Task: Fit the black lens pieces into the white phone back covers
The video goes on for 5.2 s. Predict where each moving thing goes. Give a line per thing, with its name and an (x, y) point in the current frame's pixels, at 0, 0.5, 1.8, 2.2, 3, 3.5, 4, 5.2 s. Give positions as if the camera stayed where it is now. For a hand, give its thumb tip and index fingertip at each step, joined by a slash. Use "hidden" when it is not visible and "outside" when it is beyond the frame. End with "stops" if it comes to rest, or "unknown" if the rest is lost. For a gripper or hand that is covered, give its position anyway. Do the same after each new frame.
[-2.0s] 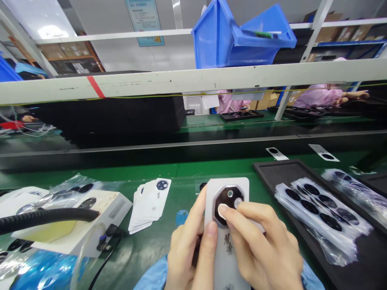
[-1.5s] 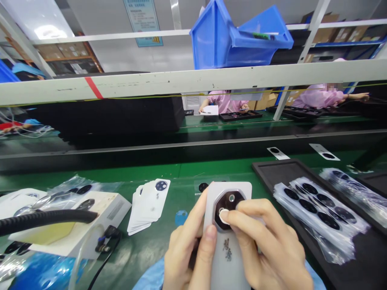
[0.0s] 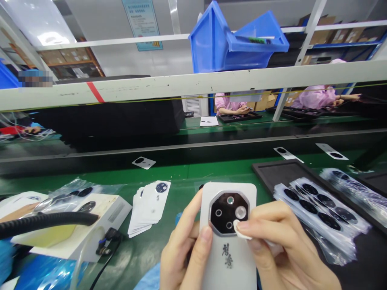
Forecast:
white phone back cover: (229, 259) (228, 253) (226, 247) (226, 247) (226, 247) (226, 247) (226, 247) (190, 281)
black octagonal lens piece: (202, 190) (202, 190) (202, 190) (202, 190) hidden hidden (195, 194) (124, 264)
small white wiping cloth: (242, 230) (224, 216) (244, 201) (247, 204) (247, 202) (246, 201) (242, 211) (199, 244)
left hand: (209, 219)/(201, 192) (212, 221)/(201, 195) (191, 190)/(189, 186) (204, 187)/(201, 183) (210, 190)/(207, 184) (202, 183)/(204, 181) (188, 188)/(196, 183) (103, 279)/(119, 257)
right hand: (250, 229)/(237, 231) (241, 226)/(225, 219) (242, 198)/(242, 198) (241, 199)/(241, 198) (242, 200)/(242, 198) (239, 201)/(241, 196) (234, 214)/(234, 202) (190, 279)/(190, 235)

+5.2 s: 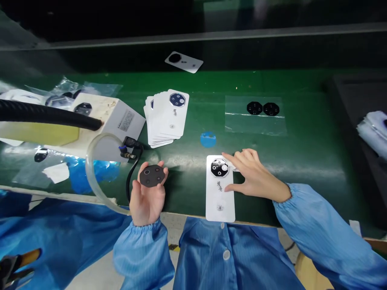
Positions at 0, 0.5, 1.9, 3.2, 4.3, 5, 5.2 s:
black octagonal lens piece: (152, 176) (163, 172) (181, 170) (219, 167) stops
left hand: (135, 181)/(146, 164) (161, 176)/(164, 159) (177, 178)/(175, 158) (222, 177)/(222, 155) stops
right hand: (223, 189)/(221, 156) (229, 185)/(226, 156) stops

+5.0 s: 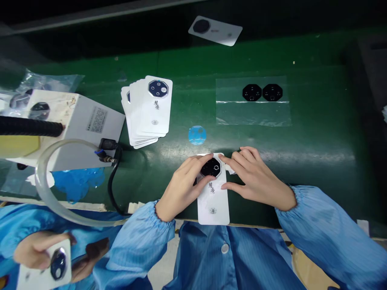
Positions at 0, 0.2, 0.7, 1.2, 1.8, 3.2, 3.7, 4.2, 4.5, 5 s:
white phone back cover: (213, 189) (213, 189) (213, 189) (213, 189) (213, 189) (213, 189) (213, 189) (213, 189) (214, 192) (217, 203)
black octagonal lens piece: (210, 167) (211, 167) (211, 167) (211, 168) (211, 168) (210, 166) (209, 168) (209, 170) (212, 172) (221, 189)
small white wiping cloth: (230, 168) (230, 169) (230, 169) (230, 169) (231, 168) (230, 168) (227, 167) (220, 167) (234, 161) (255, 174)
left hand: (213, 178)/(213, 157) (214, 177)/(214, 155) (214, 177)/(214, 157) (214, 177)/(215, 157) (214, 177)/(216, 155) (213, 177)/(214, 152) (211, 181)/(207, 152) (211, 182)/(204, 152) (215, 185)/(203, 155) (212, 183)/(211, 193)
right hand: (221, 187)/(219, 156) (221, 186)/(219, 156) (221, 187)/(220, 156) (221, 187)/(220, 157) (221, 187)/(219, 157) (220, 186)/(218, 157) (222, 184)/(209, 170) (217, 180)/(205, 166) (214, 166)/(216, 159) (224, 184)/(227, 183)

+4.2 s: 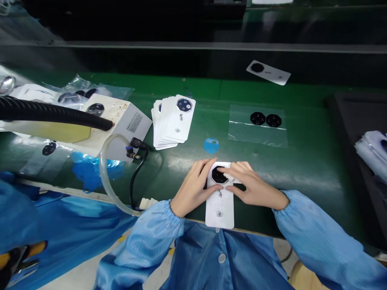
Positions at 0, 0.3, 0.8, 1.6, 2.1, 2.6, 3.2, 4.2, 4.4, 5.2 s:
white phone back cover: (220, 195) (222, 196) (227, 203) (236, 225) (242, 238) (248, 242) (247, 229) (246, 193) stops
black octagonal lens piece: (220, 175) (224, 176) (234, 188) (245, 211) (251, 230) (255, 222) (258, 219) (244, 174) stops
small white wiping cloth: (230, 174) (243, 169) (262, 177) (283, 201) (298, 225) (303, 212) (313, 232) (262, 166) stops
left hand: (220, 186)/(218, 159) (224, 189)/(219, 161) (227, 182)/(225, 191) (236, 200)/(235, 212) (244, 217)/(242, 228) (236, 207)/(236, 192) (234, 207)/(251, 208) (237, 167)/(239, 165) (245, 175)/(237, 167) (250, 181)/(238, 170)
right hand: (226, 184)/(217, 171) (227, 171)/(227, 167) (239, 182)/(240, 183) (253, 205)/(251, 208) (260, 223)/(268, 237) (271, 205)/(282, 228) (275, 214)/(273, 230) (251, 163)/(256, 174) stops

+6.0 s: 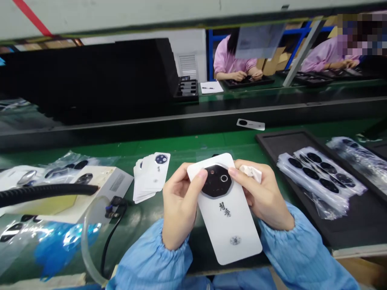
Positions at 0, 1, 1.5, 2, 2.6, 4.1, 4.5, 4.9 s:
white phone back cover: (225, 209) (233, 219) (236, 221) (231, 219) (229, 217) (220, 211) (222, 210) (218, 168)
black octagonal lens piece: (215, 180) (219, 182) (219, 185) (218, 186) (219, 189) (213, 191) (214, 182) (217, 175)
small white wiping cloth: (251, 172) (262, 169) (262, 170) (265, 175) (269, 183) (259, 191) (256, 174) (255, 170)
left hand: (203, 171)/(205, 176) (201, 166)/(207, 165) (201, 171)/(206, 167) (202, 171)/(206, 167) (201, 176)/(208, 174) (210, 173)/(211, 186) (195, 167)/(214, 168) (205, 176)/(226, 165)
right hand: (229, 167)/(247, 189) (236, 166)/(251, 188) (236, 165)/(253, 191) (235, 169)/(248, 194) (237, 177)/(248, 201) (225, 181)/(244, 202) (228, 167)/(245, 190) (229, 165)/(226, 175)

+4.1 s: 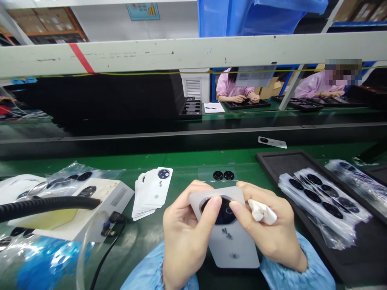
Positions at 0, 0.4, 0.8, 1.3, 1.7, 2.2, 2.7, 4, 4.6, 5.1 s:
white phone back cover: (227, 230) (229, 229) (224, 188) (232, 198) (233, 199) (233, 202) (242, 204) (228, 223) (227, 225) (228, 229)
black octagonal lens piece: (220, 210) (221, 202) (224, 194) (229, 205) hidden hidden hidden (220, 201) stops
small white wiping cloth: (262, 212) (259, 196) (257, 191) (258, 192) (259, 194) (255, 194) (256, 192) hidden (229, 192) (228, 194)
left hand: (218, 193)/(218, 205) (205, 186)/(221, 188) (213, 195)/(232, 186) (219, 202)/(238, 192) (219, 205)/(237, 194) (221, 206)/(238, 195) (228, 212)/(244, 198) (221, 197)/(221, 196) (219, 194)/(218, 197) (218, 194)/(218, 199)
right hand: (231, 201)/(249, 222) (233, 188)/(248, 210) (234, 186)/(231, 195) (237, 196)/(238, 198) (239, 203)/(236, 201) (241, 204)/(240, 203) (249, 207)/(248, 206) (220, 180)/(218, 182) (220, 186)/(219, 191) (220, 188)/(218, 192)

